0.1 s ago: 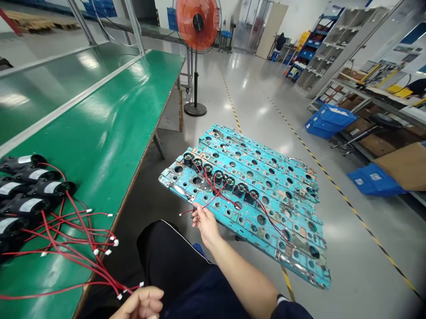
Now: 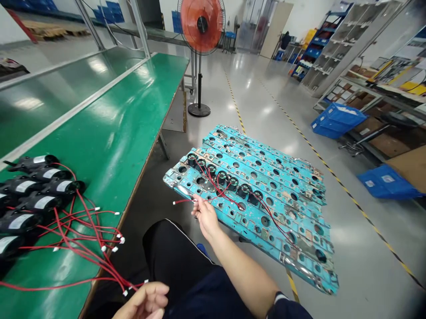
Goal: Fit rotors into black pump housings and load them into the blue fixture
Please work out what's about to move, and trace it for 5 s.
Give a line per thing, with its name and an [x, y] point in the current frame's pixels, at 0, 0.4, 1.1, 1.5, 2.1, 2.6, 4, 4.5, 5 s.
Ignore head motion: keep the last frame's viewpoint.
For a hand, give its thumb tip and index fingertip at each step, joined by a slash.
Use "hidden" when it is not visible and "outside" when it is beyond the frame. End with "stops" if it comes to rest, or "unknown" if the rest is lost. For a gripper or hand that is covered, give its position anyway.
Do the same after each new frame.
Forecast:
bunch of black pumps with red wires: [15, 223] [15, 223] [15, 223] [15, 223] outside outside [288, 211] stops
right hand: [199, 197]/[195, 196] [194, 174]/[191, 173] [81, 272]/[67, 274] [1, 259]/outside outside outside [278, 196]/[271, 201] [271, 202]/[272, 206] [303, 197]/[291, 199]

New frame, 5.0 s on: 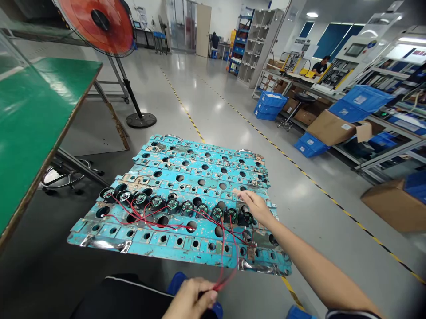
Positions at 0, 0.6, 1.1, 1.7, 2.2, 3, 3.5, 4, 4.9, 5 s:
bunch of black pumps with red wires: outside outside outside outside outside outside outside outside [221, 215] [269, 228]
left hand: [220, 287]/[221, 294] [173, 228]/[181, 223] [188, 241]/[190, 233] [181, 242]/[185, 238] outside unknown
right hand: [242, 196]/[236, 199] [201, 260]/[194, 245] [204, 248]/[199, 239] [193, 247]/[192, 228] outside unknown

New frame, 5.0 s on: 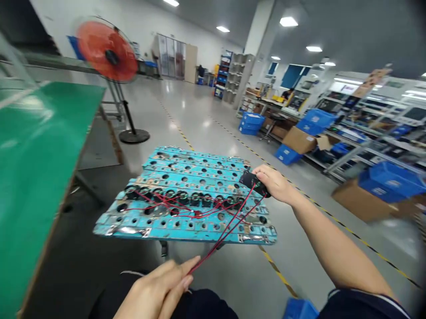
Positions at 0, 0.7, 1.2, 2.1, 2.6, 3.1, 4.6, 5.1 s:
bunch of black pumps with red wires: [255, 183] [256, 205] [256, 204] [257, 203] hidden hidden hidden hidden
left hand: [199, 266]/[212, 249] [198, 221]/[206, 215] [199, 220]/[206, 213] [217, 227]/[219, 222] [219, 271]/[214, 270] unknown
right hand: [256, 174]/[251, 180] [248, 198]/[254, 206] [249, 202]/[246, 201] [238, 227]/[233, 227] [230, 241]/[225, 237] unknown

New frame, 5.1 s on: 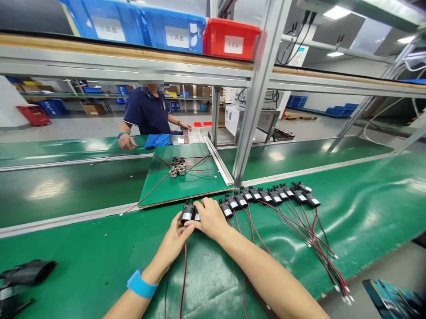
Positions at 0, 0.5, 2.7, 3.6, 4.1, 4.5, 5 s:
bunch of black pumps with red wires: [194, 213] [278, 184] hidden outside outside stops
left hand: [193, 222]/[188, 212] [268, 251]/[265, 242] unknown
right hand: [184, 223]/[196, 204] [268, 190]/[277, 173] outside outside outside outside outside

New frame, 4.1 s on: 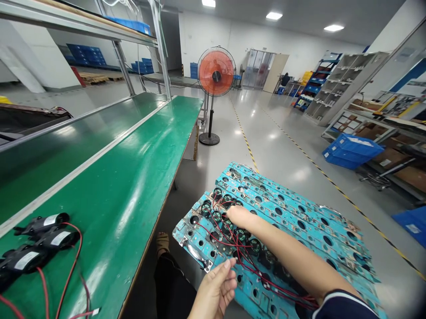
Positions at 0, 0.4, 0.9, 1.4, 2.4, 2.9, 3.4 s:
left hand: [231, 258]/[234, 259] [229, 264]/[233, 266] outside/[213, 313] unknown
right hand: [227, 222]/[227, 215] [231, 226]/[232, 222] [234, 221]/[236, 229] outside unknown

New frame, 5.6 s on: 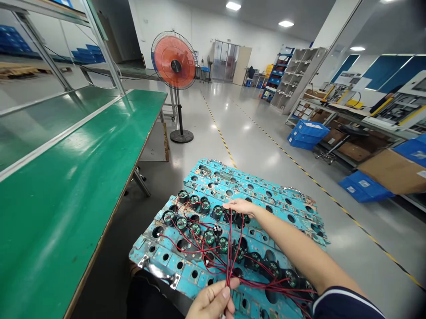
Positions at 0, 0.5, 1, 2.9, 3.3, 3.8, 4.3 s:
right hand: [221, 206]/[224, 210] [225, 214]/[225, 210] [233, 201]/[232, 202] outside unknown

